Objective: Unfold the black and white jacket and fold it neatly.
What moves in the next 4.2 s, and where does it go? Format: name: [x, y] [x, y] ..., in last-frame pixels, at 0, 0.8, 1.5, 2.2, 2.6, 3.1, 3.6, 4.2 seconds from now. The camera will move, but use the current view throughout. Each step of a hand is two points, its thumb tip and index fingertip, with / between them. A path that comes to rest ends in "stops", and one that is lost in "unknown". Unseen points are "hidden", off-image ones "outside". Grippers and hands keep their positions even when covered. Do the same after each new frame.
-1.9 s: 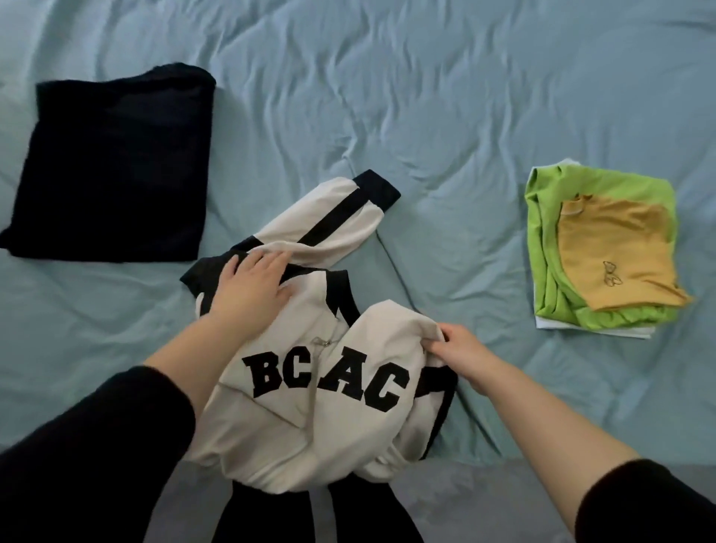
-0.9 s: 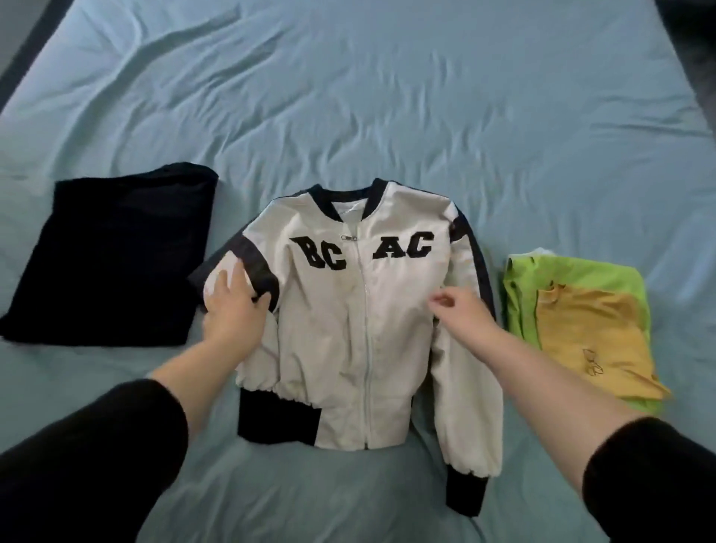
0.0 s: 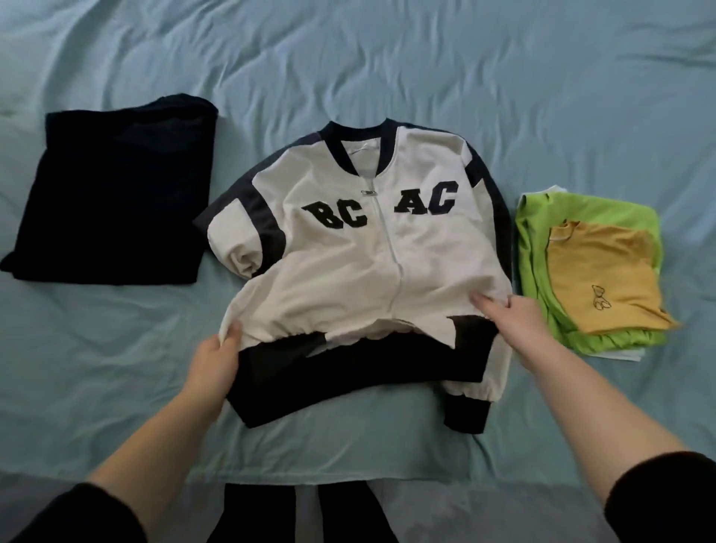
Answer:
black and white jacket: [375, 263] [379, 281] [360, 273] [342, 279] [327, 276] [329, 269] [289, 252] [307, 249]
left hand: [239, 320]/[247, 336] [274, 371]/[251, 363] [239, 242]/[245, 259] [186, 219]/[174, 235] [96, 256]/[52, 219] [102, 217]/[98, 223] [2, 173]/[6, 151] [160, 242]/[145, 200]
right hand: [468, 294]/[480, 312] [459, 363]/[493, 339] [243, 282]/[251, 232] [281, 265]/[313, 246] [209, 307]/[220, 281] [259, 194]/[254, 184] [214, 130]/[225, 113] [198, 244]/[210, 214]

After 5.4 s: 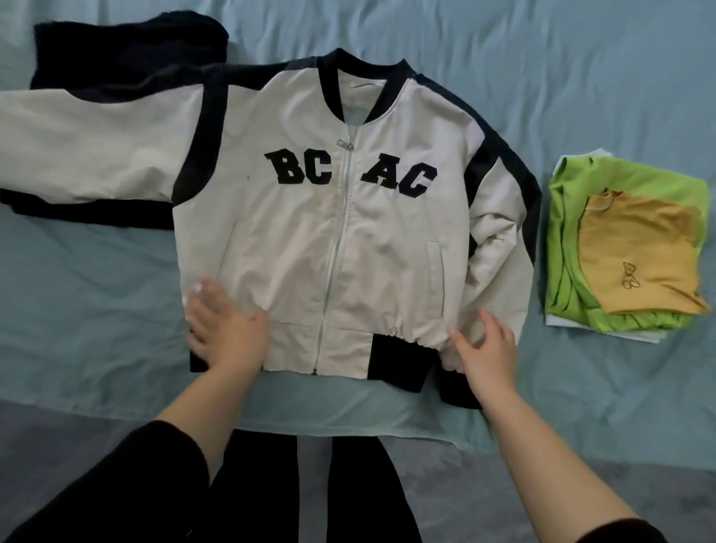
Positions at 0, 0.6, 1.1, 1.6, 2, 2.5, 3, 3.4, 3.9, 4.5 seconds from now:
black and white jacket: [336, 224] [339, 222] [339, 222] [407, 234] [470, 226] [460, 227] [539, 214] [513, 214] [441, 218] [368, 233]
left hand: [254, 308]/[199, 281] [406, 331]/[372, 274] [400, 325]/[373, 275] [646, 228]/[624, 239] outside [711, 249]/[679, 269] [678, 211]/[660, 170] [639, 244]/[631, 202] [584, 193]/[585, 191] [286, 158]/[289, 162]
right hand: [451, 326]/[477, 311] [445, 344]/[452, 314] [458, 347]/[457, 319] [709, 262]/[655, 237] outside outside outside outside [591, 238]/[591, 218] [466, 211]/[456, 214]

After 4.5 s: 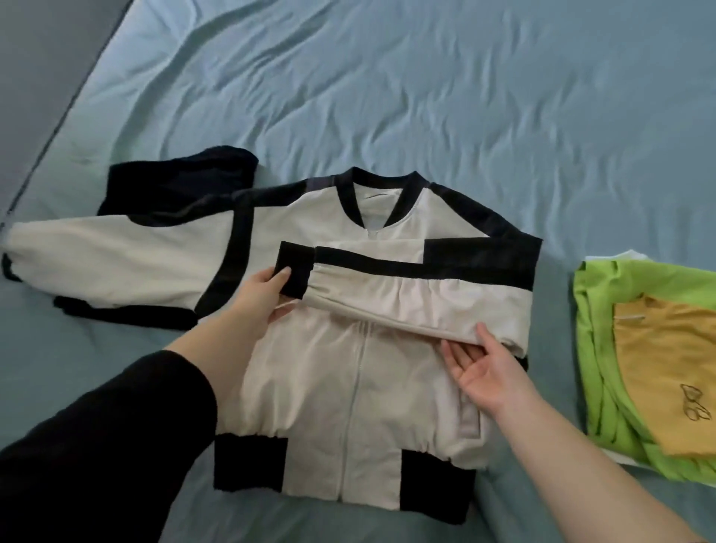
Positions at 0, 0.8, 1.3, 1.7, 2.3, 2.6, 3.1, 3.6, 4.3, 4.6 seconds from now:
black and white jacket: [367, 341] [356, 334] [369, 331] [379, 323] [356, 332] [354, 329] [358, 331] [358, 331] [300, 314] [302, 323]
left hand: [288, 269]/[292, 271] [319, 273]/[309, 243] [492, 231]/[490, 235] [463, 255]/[464, 229] [335, 304]/[315, 261] [344, 299]/[317, 252] [292, 309]/[303, 272] [88, 278]/[100, 255] [25, 249]/[7, 251] [118, 251]/[101, 250]
right hand: [471, 321]/[461, 323] [444, 338]/[433, 338] [460, 346]/[451, 340] [506, 297]/[494, 285] [401, 305]/[431, 269] [396, 305]/[430, 268] [365, 312]/[386, 284] [148, 290]/[154, 255] [145, 295]/[151, 272] [162, 262]/[171, 255]

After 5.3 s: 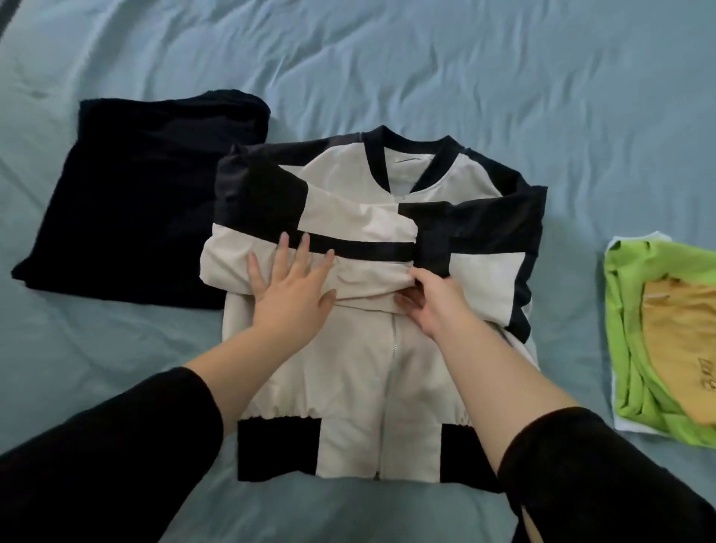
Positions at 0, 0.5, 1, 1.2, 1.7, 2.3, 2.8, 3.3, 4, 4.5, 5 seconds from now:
black and white jacket: [386, 308] [397, 306] [394, 292] [394, 292] [394, 292] [401, 307] [406, 401] [388, 331] stops
left hand: [332, 282]/[332, 243] [366, 270]/[365, 228] [384, 347]/[375, 288] [368, 348]/[359, 294] [325, 462]/[358, 408] [300, 416]/[310, 425] [308, 433]/[318, 434] [300, 247]/[312, 246] [366, 319]/[367, 282] [348, 317]/[341, 274] [435, 348]/[412, 301]
right hand: [405, 271]/[411, 267] [450, 262]/[477, 222] [407, 351]/[423, 303] [419, 349]/[431, 306] [472, 502]/[443, 434] [503, 441]/[490, 439] [522, 470]/[522, 464] [506, 268]/[512, 273] [441, 323]/[454, 290] [458, 328]/[472, 290] [534, 356]/[535, 368]

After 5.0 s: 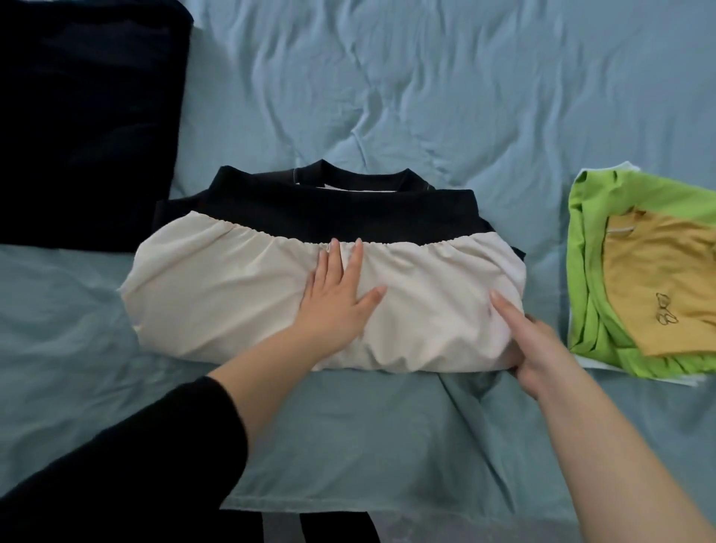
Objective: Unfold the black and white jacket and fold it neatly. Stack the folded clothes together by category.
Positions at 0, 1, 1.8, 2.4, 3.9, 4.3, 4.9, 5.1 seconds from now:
black and white jacket: [330, 271] [272, 262] [284, 267] [284, 275] [131, 143] [116, 138] stops
left hand: [382, 287]/[359, 239] [178, 249]/[144, 229] [213, 255]/[206, 208] [190, 286]/[152, 291] outside [122, 396]/[142, 386] outside outside
right hand: [487, 292]/[490, 308] [107, 330]/[163, 258] [248, 211]/[275, 176] [296, 283]/[315, 293] [83, 214]/[85, 167] [283, 437]/[272, 443] outside outside

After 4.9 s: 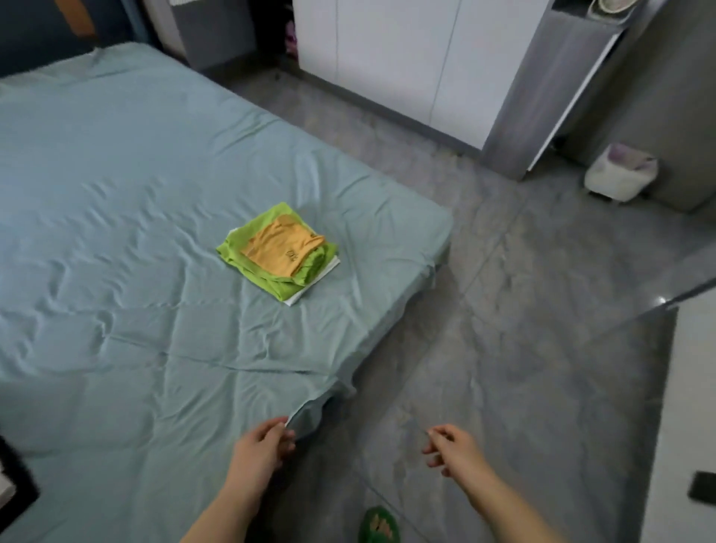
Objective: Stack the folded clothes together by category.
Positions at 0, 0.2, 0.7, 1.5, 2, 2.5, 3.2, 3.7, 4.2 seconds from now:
stack of folded yellow, green and white clothes: [280, 252] [280, 252] [280, 252] [280, 252] [286, 256] [298, 268] [329, 283] [346, 237] [413, 187]
left hand: [280, 428]/[291, 426] [299, 432]/[308, 431] [315, 353]/[323, 359] [318, 270]/[323, 272] [284, 264]/[269, 294] [304, 273]/[302, 285] [317, 269]/[307, 285] [326, 206]/[316, 216] [413, 127]/[396, 142]
right hand: [431, 438]/[426, 444] [448, 429]/[442, 433] [439, 334]/[435, 336] [391, 228]/[390, 226] [316, 233]/[328, 234] [327, 254]/[332, 258] [330, 258]/[340, 261] [351, 198]/[356, 211] [442, 135]/[435, 150]

